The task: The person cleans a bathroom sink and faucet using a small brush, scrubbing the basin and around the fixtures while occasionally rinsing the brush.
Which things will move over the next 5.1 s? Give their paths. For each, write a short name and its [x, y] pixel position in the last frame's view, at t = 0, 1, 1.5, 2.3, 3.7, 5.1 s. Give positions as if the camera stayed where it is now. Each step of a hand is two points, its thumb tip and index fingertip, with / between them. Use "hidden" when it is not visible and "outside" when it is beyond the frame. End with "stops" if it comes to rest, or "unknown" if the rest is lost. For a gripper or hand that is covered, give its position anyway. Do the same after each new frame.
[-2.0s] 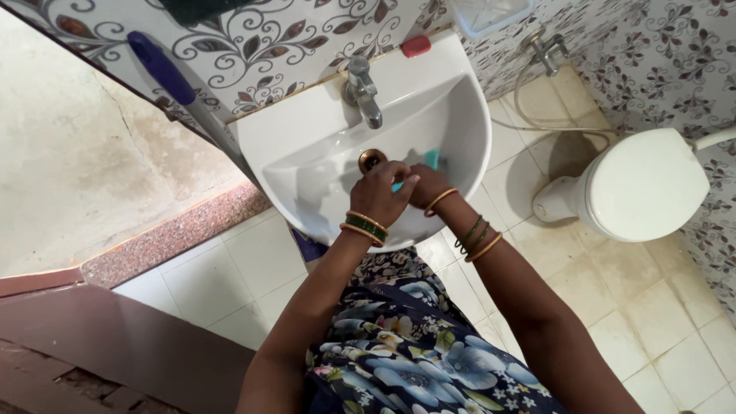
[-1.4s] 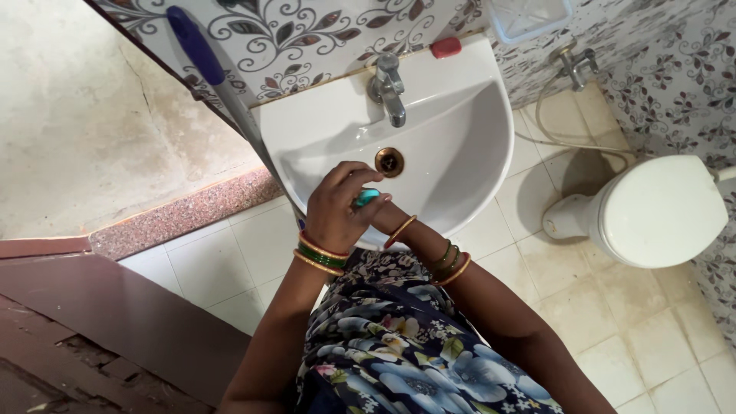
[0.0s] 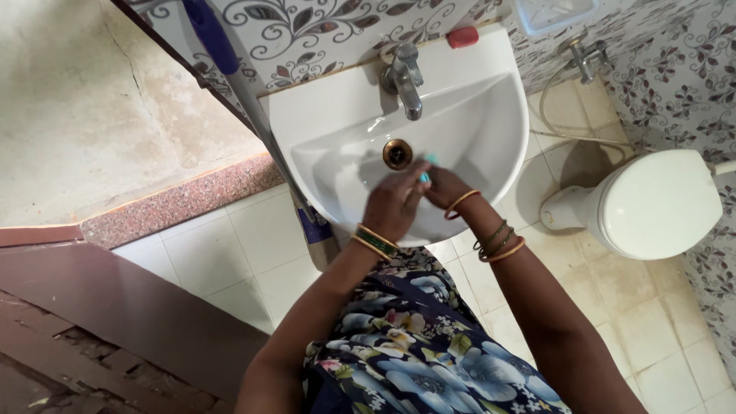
teal scrub brush: [428, 170] [380, 160] [432, 164] [432, 155] [356, 175] [409, 161]
left hand: [425, 183]/[427, 163] [411, 181]/[403, 168] [427, 188]/[422, 178] [433, 204]/[429, 188] [409, 178]/[398, 173] [427, 165]/[425, 160]
right hand: [418, 188]/[414, 172] [377, 180]/[372, 163] [428, 174]/[432, 171] [432, 165]/[427, 151] [362, 194]/[358, 164] [410, 181]/[402, 165]

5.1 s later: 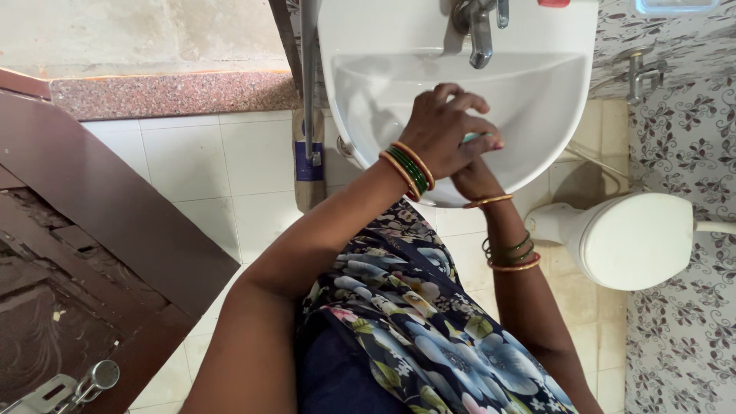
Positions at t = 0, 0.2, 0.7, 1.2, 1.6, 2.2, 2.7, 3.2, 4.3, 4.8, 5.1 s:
teal scrub brush: [462, 138] [460, 130] [471, 123] [454, 121] [483, 117] [392, 130] [497, 120] [422, 134] hidden [472, 161] [480, 157]
left hand: [493, 148]/[488, 141] [495, 137]/[483, 130] [481, 149]/[478, 142] [477, 130]/[464, 125] [465, 153]/[468, 142] [394, 137]/[401, 120] [445, 155]/[449, 142] [441, 131]/[431, 119] [499, 138]/[483, 134] [492, 167]/[485, 158] [483, 160]/[480, 153]
right hand: [446, 159]/[444, 140] [435, 154]/[434, 129] [455, 140]/[456, 125] [419, 154]/[414, 137] [472, 139]/[474, 115] [384, 156]/[388, 129] [471, 143]/[486, 117] [422, 152]/[420, 151] [438, 162]/[443, 136] [445, 177]/[449, 169] [451, 170]/[462, 159]

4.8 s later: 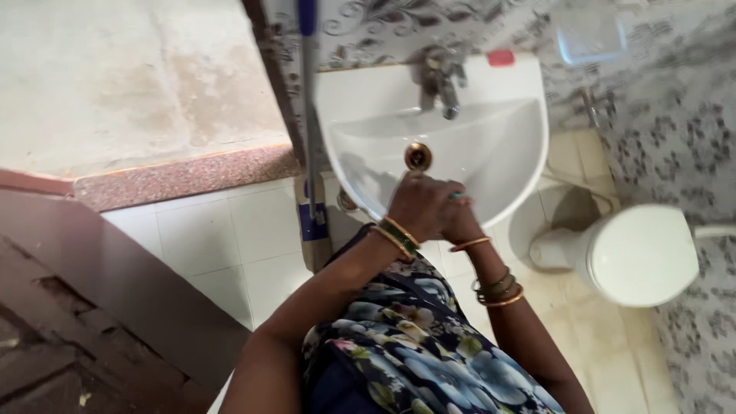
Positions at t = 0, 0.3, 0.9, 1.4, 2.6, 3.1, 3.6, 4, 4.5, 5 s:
teal scrub brush: [453, 198] [459, 194] [435, 203] [477, 186] [474, 168] [488, 110] [473, 163] [436, 127] [391, 133] [446, 158]
left hand: [467, 202]/[461, 195] [457, 197]/[455, 192] [442, 187]/[441, 177] [448, 197]/[447, 192] [449, 213]/[451, 197] [477, 178]/[477, 150] [487, 216]/[480, 190] [459, 189]/[446, 162] [428, 191]/[411, 156] [470, 219]/[462, 191]
right hand: [434, 216]/[437, 207] [438, 209]/[446, 198] [419, 212]/[422, 196] [457, 203]/[470, 190] [470, 176]/[474, 159] [482, 121]/[478, 102] [461, 170]/[458, 153] [427, 138]/[422, 125] [377, 147]/[376, 130] [428, 165]/[429, 152]

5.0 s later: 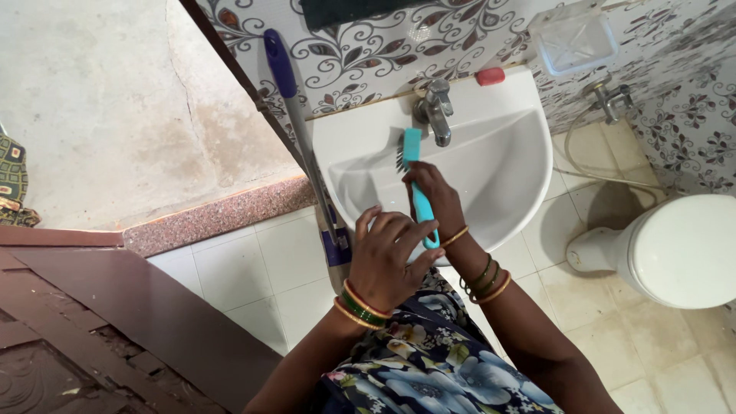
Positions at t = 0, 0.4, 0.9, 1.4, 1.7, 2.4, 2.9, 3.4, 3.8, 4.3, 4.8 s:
teal scrub brush: [419, 186] [451, 183] [400, 190] [417, 188] [443, 184] [407, 229] [462, 209] [422, 217] [443, 215] [419, 209] [398, 219]
left hand: [438, 247]/[429, 220] [454, 239]/[456, 215] [430, 229]/[430, 209] [444, 239]/[444, 220] [450, 238]/[453, 210] [431, 253]/[435, 232] [440, 245]/[444, 225] [439, 217]/[443, 196] [450, 225]/[451, 218] [423, 236]/[428, 223] [420, 240]/[420, 213]
right hand: [410, 191]/[408, 179] [434, 181]/[443, 172] [392, 190]/[393, 180] [407, 178]/[410, 169] [437, 173]/[436, 165] [393, 231]/[392, 223] [462, 213]/[457, 207] [407, 232]/[404, 228] [430, 228]/[430, 223] [409, 227]/[408, 206] [398, 252]/[394, 224]

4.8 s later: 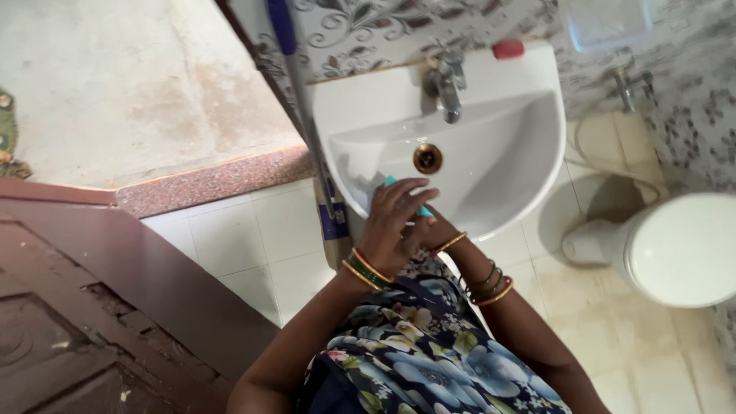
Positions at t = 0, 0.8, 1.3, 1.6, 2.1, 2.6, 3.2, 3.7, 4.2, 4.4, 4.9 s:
teal scrub brush: [406, 197] [445, 189] [468, 185] [468, 184] [468, 184] [468, 183] [476, 188] [437, 195] [462, 202] [465, 203] [435, 202]
left hand: [430, 219]/[432, 191] [434, 181]/[444, 178] [474, 207]/[481, 204] [461, 195]/[465, 193] [473, 191]/[480, 190] [474, 205]/[469, 166] [472, 201]/[467, 178] [444, 216]/[432, 187] [416, 210]/[418, 195] [421, 214]/[429, 202] [401, 206]/[405, 191]
right hand: [402, 231]/[400, 202] [416, 224]/[421, 209] [459, 215]/[464, 201] [436, 216]/[443, 203] [453, 200]/[451, 192] [456, 199]/[465, 186] [462, 209]/[468, 194] [416, 218]/[422, 191] [442, 224]/[458, 197] [438, 227]/[463, 191] [420, 222]/[430, 199]

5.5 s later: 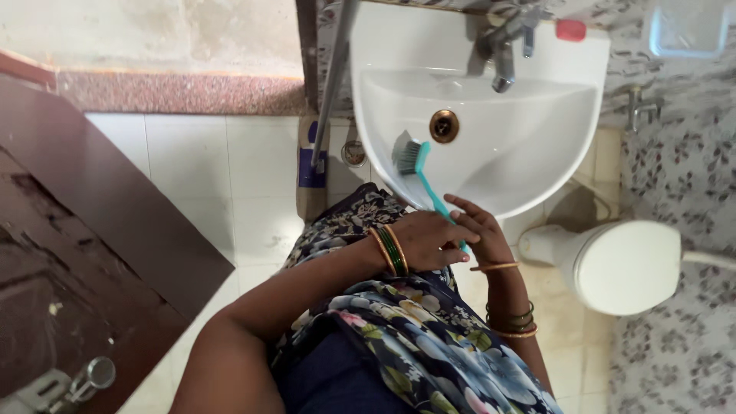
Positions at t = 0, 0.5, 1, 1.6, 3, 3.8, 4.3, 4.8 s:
teal scrub brush: [436, 195] [447, 161] [445, 157] [453, 148] [440, 133] [475, 152] [506, 168] [486, 189]
left hand: [465, 258]/[473, 239] [472, 213]/[474, 193] [444, 160]/[445, 147] [457, 159]/[459, 152] [451, 132]/[455, 119] [475, 163]/[498, 131] [471, 198]/[489, 190] [506, 196]/[507, 187]
right hand: [457, 213]/[446, 200] [466, 173]/[457, 160] [436, 167]/[439, 155] [437, 163]/[437, 156] [390, 138]/[388, 128] [456, 148]/[457, 137] [485, 176]/[490, 163] [455, 203]/[461, 187]

